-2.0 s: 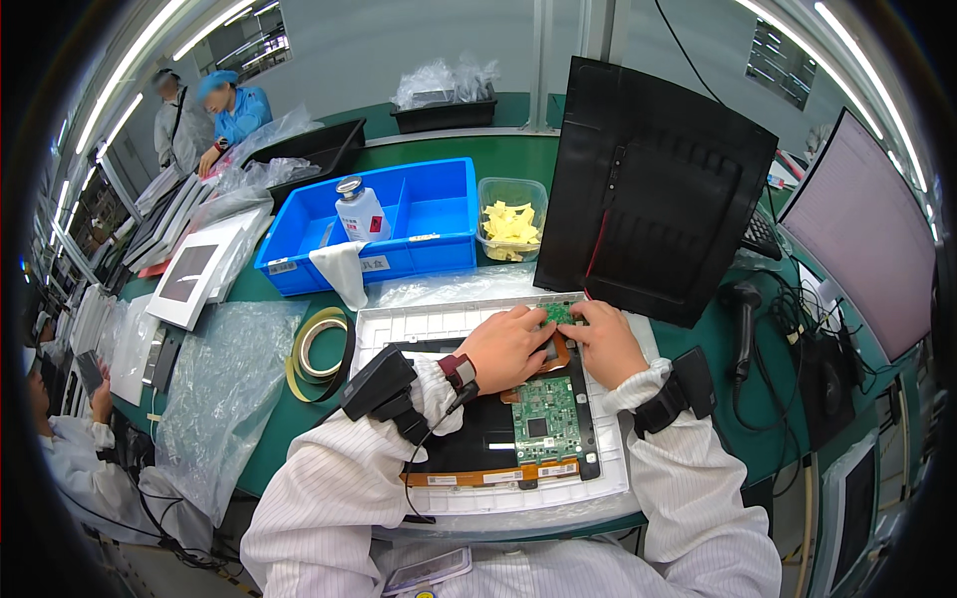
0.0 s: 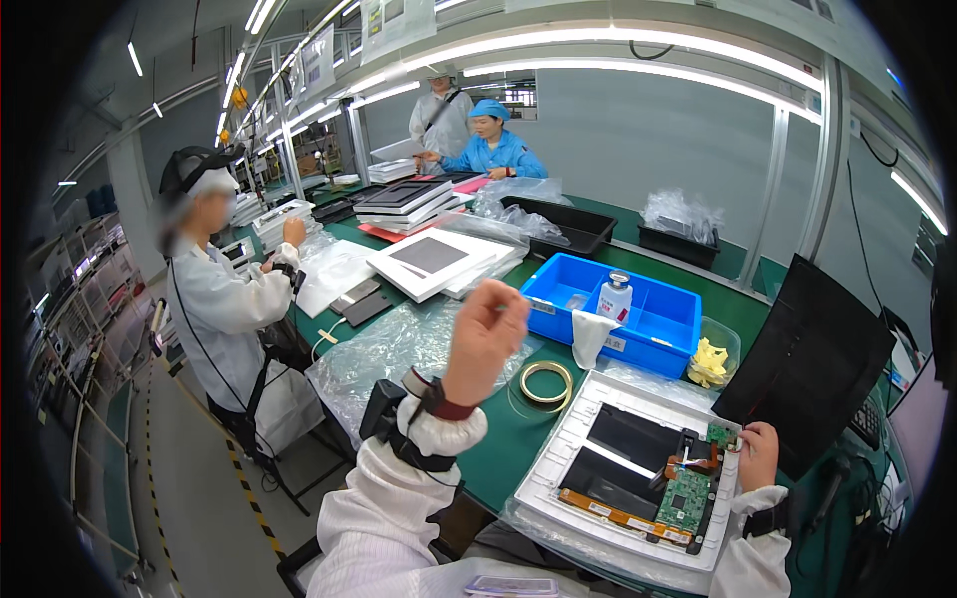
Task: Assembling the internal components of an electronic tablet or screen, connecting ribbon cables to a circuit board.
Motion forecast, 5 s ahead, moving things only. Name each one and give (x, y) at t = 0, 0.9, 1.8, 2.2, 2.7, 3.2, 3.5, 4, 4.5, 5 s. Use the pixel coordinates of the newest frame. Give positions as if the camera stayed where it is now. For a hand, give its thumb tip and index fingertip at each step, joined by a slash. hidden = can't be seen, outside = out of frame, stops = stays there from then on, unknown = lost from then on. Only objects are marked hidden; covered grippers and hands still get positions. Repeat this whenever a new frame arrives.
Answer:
left hand: (524, 310)/(520, 314) (696, 473)/(711, 461) (688, 479)/(683, 477) (687, 486)/(682, 483) (686, 492)/(679, 492) (685, 453)/(676, 466) (676, 390)/(676, 381) (678, 500)/(679, 498) stops
right hand: (744, 443)/(742, 437) (726, 472)/(717, 468) (720, 473)/(711, 479) (697, 492)/(699, 487) (688, 500)/(693, 492) (693, 498)/(699, 496) (699, 491)/(695, 489) (694, 496)/(693, 491) (694, 497)/(693, 492) (697, 491)/(706, 483)

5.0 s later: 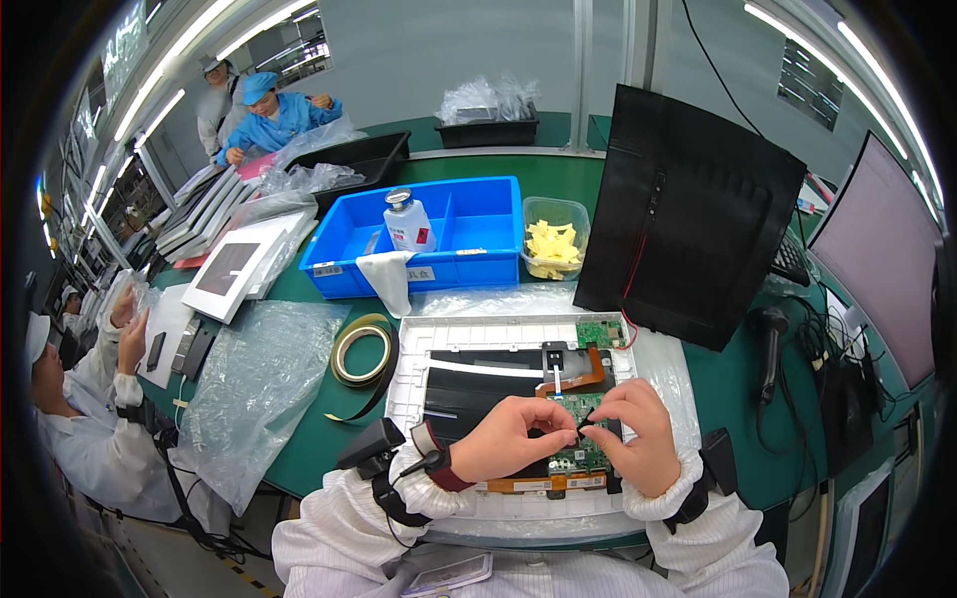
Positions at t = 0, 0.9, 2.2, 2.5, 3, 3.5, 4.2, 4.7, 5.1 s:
short piece of black tape: (585, 425) (586, 412) (629, 365) (618, 369) (625, 367) (608, 374) (590, 375) (591, 366) (592, 360)
left hand: (569, 440)/(572, 439) (572, 428)/(572, 417) (538, 230)/(538, 228) (530, 245)/(541, 242) (599, 406)/(600, 384) (598, 410)/(588, 398) (590, 383)/(597, 366) (579, 352)/(577, 346) (589, 355)/(580, 354)
right hand: (592, 429)/(599, 418) (590, 423)/(590, 420) (659, 370)/(656, 367) (649, 373)/(644, 371) (640, 368)/(632, 363) (618, 376)/(611, 369) (622, 382)/(606, 383) (617, 387)/(611, 390) (607, 374)/(610, 376)

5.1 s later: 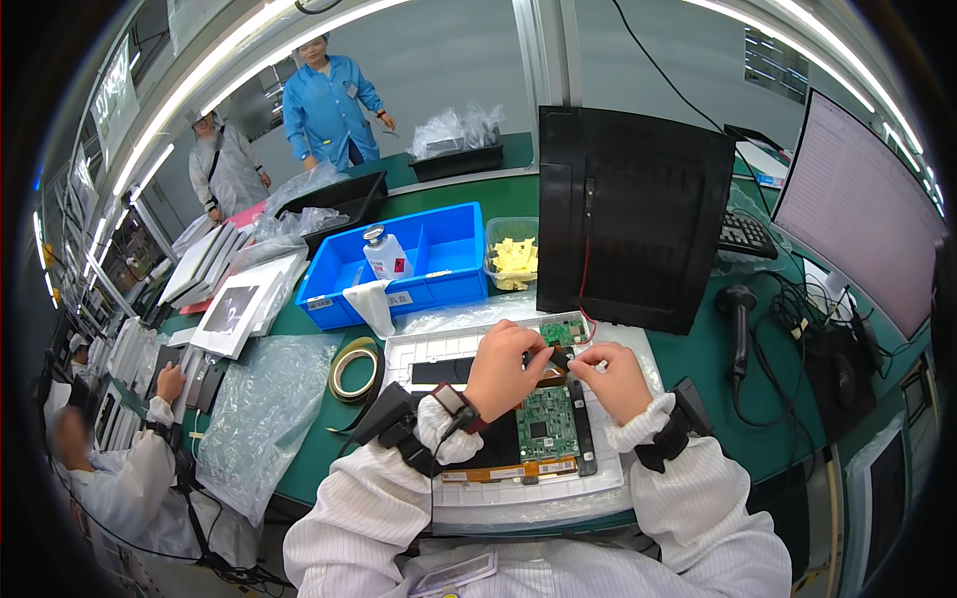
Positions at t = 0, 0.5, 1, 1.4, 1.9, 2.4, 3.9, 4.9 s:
roll of black tape with yellow backing: (354, 371) (354, 371) (354, 371) (354, 371) (354, 371) (354, 371) (354, 371) (340, 388)
left hand: (548, 353)/(541, 353) (549, 359)/(541, 361) (550, 361)/(543, 363) (550, 366)/(542, 368) (547, 363)/(543, 360) (546, 390)/(557, 372) (513, 404)/(507, 390) (317, 376)/(324, 375)
right hand: (570, 369)/(575, 370) (565, 366)/(576, 369) (567, 367)/(578, 368) (568, 373)/(577, 375) (567, 374)/(577, 371) (570, 373)/(581, 373) (590, 369)/(602, 346) (612, 338)/(625, 325)

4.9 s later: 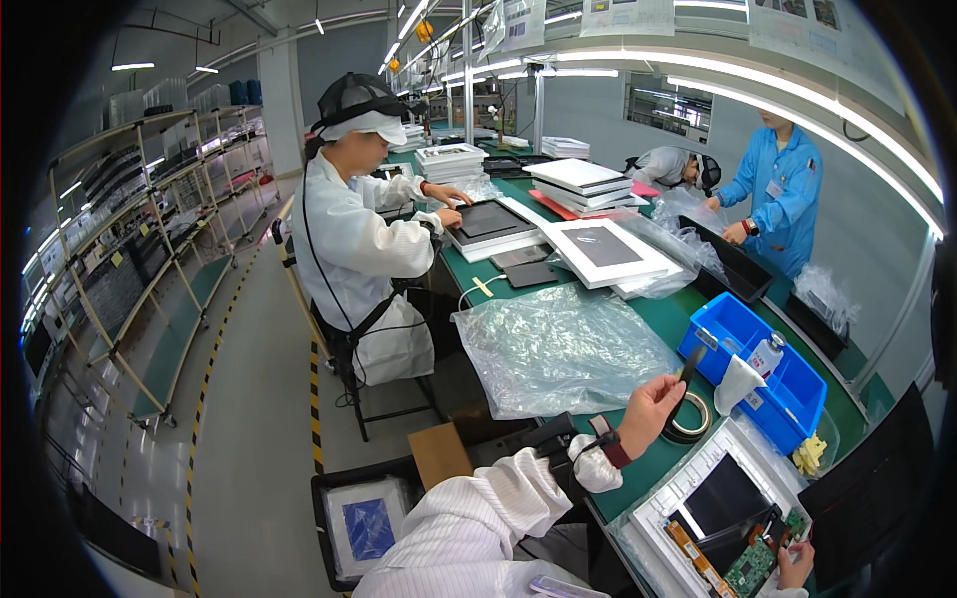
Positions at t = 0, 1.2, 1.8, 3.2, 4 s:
roll of black tape with yellow backing: (685, 416) (685, 412) (685, 415) (685, 415) (717, 419)
left hand: (687, 393)/(686, 396) (770, 529)/(771, 523) (766, 527)/(767, 522) (762, 555)/(763, 548) (760, 531)/(755, 530)
right hand: (783, 552)/(795, 551) (757, 560)/(774, 542) (761, 558)/(773, 541) (772, 562)/(773, 559) (803, 547)/(798, 545)

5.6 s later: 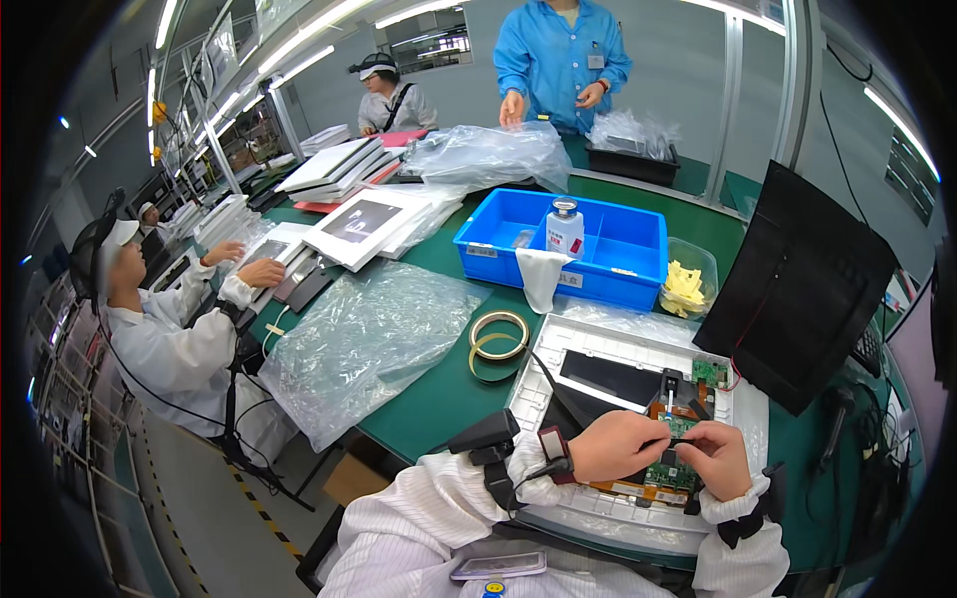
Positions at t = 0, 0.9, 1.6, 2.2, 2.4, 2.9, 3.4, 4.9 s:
left hand: (663, 446)/(657, 443) (658, 439)/(654, 442) (657, 439)/(651, 440) (655, 452)/(648, 453) (655, 450)/(647, 457) (609, 334)/(609, 321) (654, 456)/(655, 452) (653, 448)/(660, 441)
right hand: (677, 453)/(680, 444) (712, 411)/(690, 428) (680, 437)/(678, 438) (660, 459)/(663, 452) (663, 458)/(669, 455) (675, 444)/(667, 438) (672, 448)/(670, 437) (671, 451)/(668, 452)

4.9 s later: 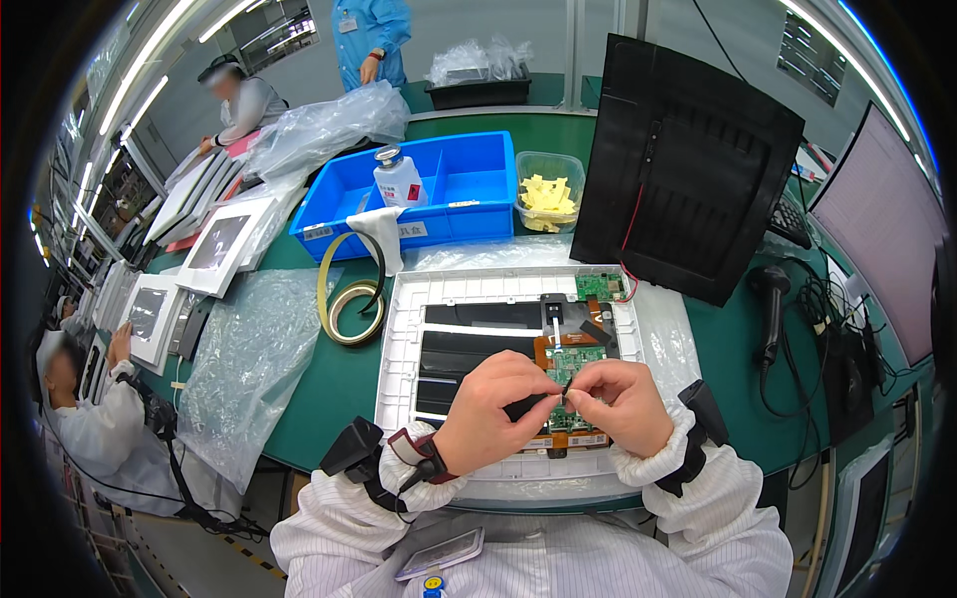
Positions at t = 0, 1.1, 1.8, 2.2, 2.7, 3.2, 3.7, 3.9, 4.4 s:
short piece of black tape: (567, 387) (505, 345) (467, 327) (455, 313) (506, 356) (548, 357) (569, 352) (554, 321) (544, 332)
left hand: (547, 400)/(551, 390) (490, 343)/(500, 344) (457, 331)/(462, 326) (448, 335)/(448, 327) (487, 384)/(495, 362) (535, 375)/(531, 360) (558, 353)/(558, 339) (536, 320)/(537, 305) (537, 323)/(535, 314)
right hand: (570, 398)/(567, 399) (655, 322)/(649, 323) (566, 171)/(558, 168) (487, 304)/(495, 316) (517, 353)/(518, 356) (566, 374)/(564, 375) (582, 362)/(575, 364) (586, 335)/(575, 348) (548, 348)/(565, 341)

